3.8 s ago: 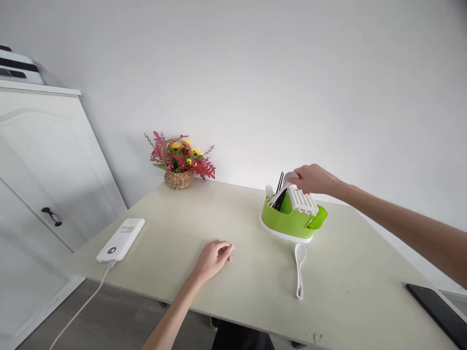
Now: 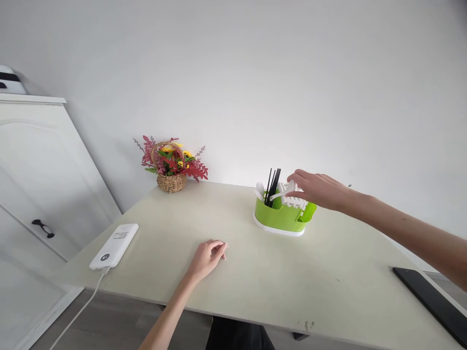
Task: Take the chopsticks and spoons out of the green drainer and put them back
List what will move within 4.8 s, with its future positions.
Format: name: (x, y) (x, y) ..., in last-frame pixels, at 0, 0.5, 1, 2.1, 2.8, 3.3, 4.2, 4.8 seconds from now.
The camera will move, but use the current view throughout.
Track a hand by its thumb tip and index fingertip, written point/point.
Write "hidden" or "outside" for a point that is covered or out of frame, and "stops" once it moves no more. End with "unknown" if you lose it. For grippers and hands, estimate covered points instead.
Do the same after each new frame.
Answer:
green plastic drainer: (282, 214) (282, 214) (282, 214) (289, 215) (327, 213) (331, 209) stops
white plastic spoon: (283, 192) (275, 203) (267, 204) (318, 199) stops
left hand: (228, 245)/(229, 254) (228, 245)/(229, 255) (228, 247)/(228, 258) (227, 246)/(228, 257) (228, 247)/(227, 259) (229, 253)/(229, 267) (229, 261)/(229, 274) (229, 261)/(230, 271)
right hand: (286, 192)/(288, 185) (276, 206)/(277, 203) (271, 211)/(269, 206) (291, 208)/(289, 189) (326, 204)/(329, 188) (317, 258)/(315, 240) (314, 269)/(314, 253) (315, 269)/(314, 253)

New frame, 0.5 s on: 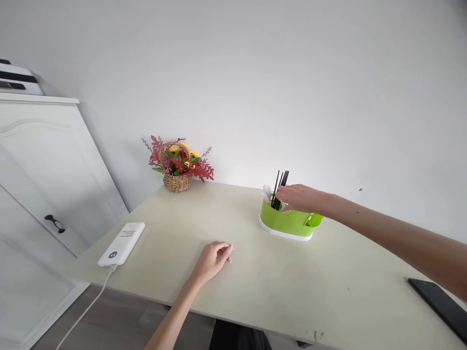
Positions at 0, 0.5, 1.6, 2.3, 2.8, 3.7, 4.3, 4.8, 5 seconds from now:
green plastic drainer: (289, 219) (289, 219) (297, 218) (337, 217) (342, 213) stops
white plastic spoon: (283, 205) (274, 206) (329, 203) stops
left hand: (234, 247)/(235, 257) (234, 249)/(234, 260) (234, 248)/(234, 258) (234, 249)/(233, 261) (235, 255)/(235, 270) (236, 263)/(235, 277) (235, 263)/(236, 273) (234, 264)/(235, 276) (234, 264)/(234, 278)
right hand: (284, 208)/(285, 205) (278, 214)/(276, 209) (300, 211)/(297, 191) (336, 208)/(340, 191) (326, 264)/(324, 245) (323, 275)/(323, 259) stops

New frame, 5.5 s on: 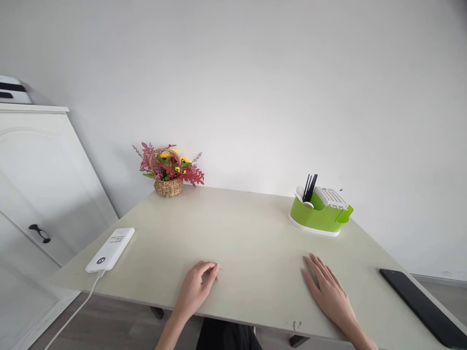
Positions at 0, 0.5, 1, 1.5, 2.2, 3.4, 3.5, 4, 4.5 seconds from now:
green plastic drainer: (320, 214) (320, 214) (320, 214) (320, 214) (318, 211) (294, 212) (288, 213) (265, 217) (256, 219)

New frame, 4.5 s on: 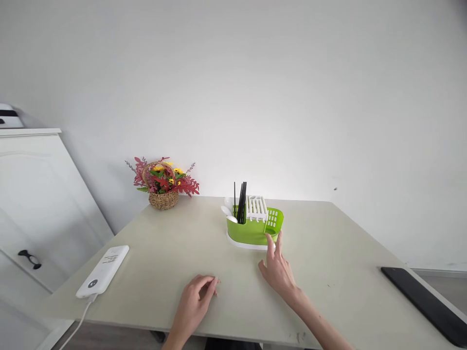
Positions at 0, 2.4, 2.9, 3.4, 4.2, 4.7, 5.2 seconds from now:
bunch of black chopsticks: (242, 203) (172, 253) (171, 255) (170, 256) (182, 250) stops
left hand: (217, 279)/(220, 290) (187, 222)/(182, 220) (187, 230)/(186, 231) (188, 232)/(184, 231) (205, 210)/(204, 206) (244, 222)/(237, 195) (241, 216)/(240, 204)
right hand: (268, 260)/(266, 235) (293, 279)/(287, 266) stops

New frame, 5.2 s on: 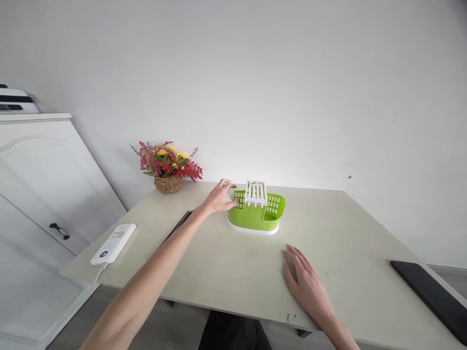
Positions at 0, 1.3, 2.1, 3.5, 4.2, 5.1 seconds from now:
white plastic spoon: hidden hidden hidden (197, 225) (200, 236) (201, 234)
white plastic spoon: (230, 198) (238, 192) hidden (200, 227) (202, 241) (207, 238)
white plastic spoon: hidden hidden hidden (192, 227) (193, 240) (194, 237)
left hand: (239, 201)/(238, 188) (244, 190)/(242, 193) (244, 186)/(242, 188) (207, 208)/(205, 209) (211, 220)/(210, 222) (214, 210)/(214, 213)

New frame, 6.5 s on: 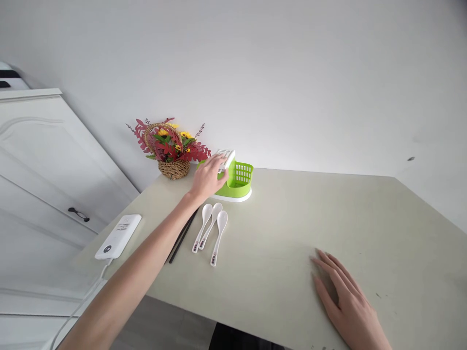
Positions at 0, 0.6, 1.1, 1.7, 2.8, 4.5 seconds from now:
green plastic drainer: (228, 181) (215, 181) stops
left hand: (227, 171)/(229, 161) (215, 173)/(216, 161) (252, 290)/(240, 309) (244, 282)/(232, 304) (242, 283)/(226, 302) (176, 247)/(172, 241)
right hand: (317, 283)/(313, 259) (317, 281)/(313, 261) (314, 281)/(311, 259) (294, 281)/(294, 251) unknown

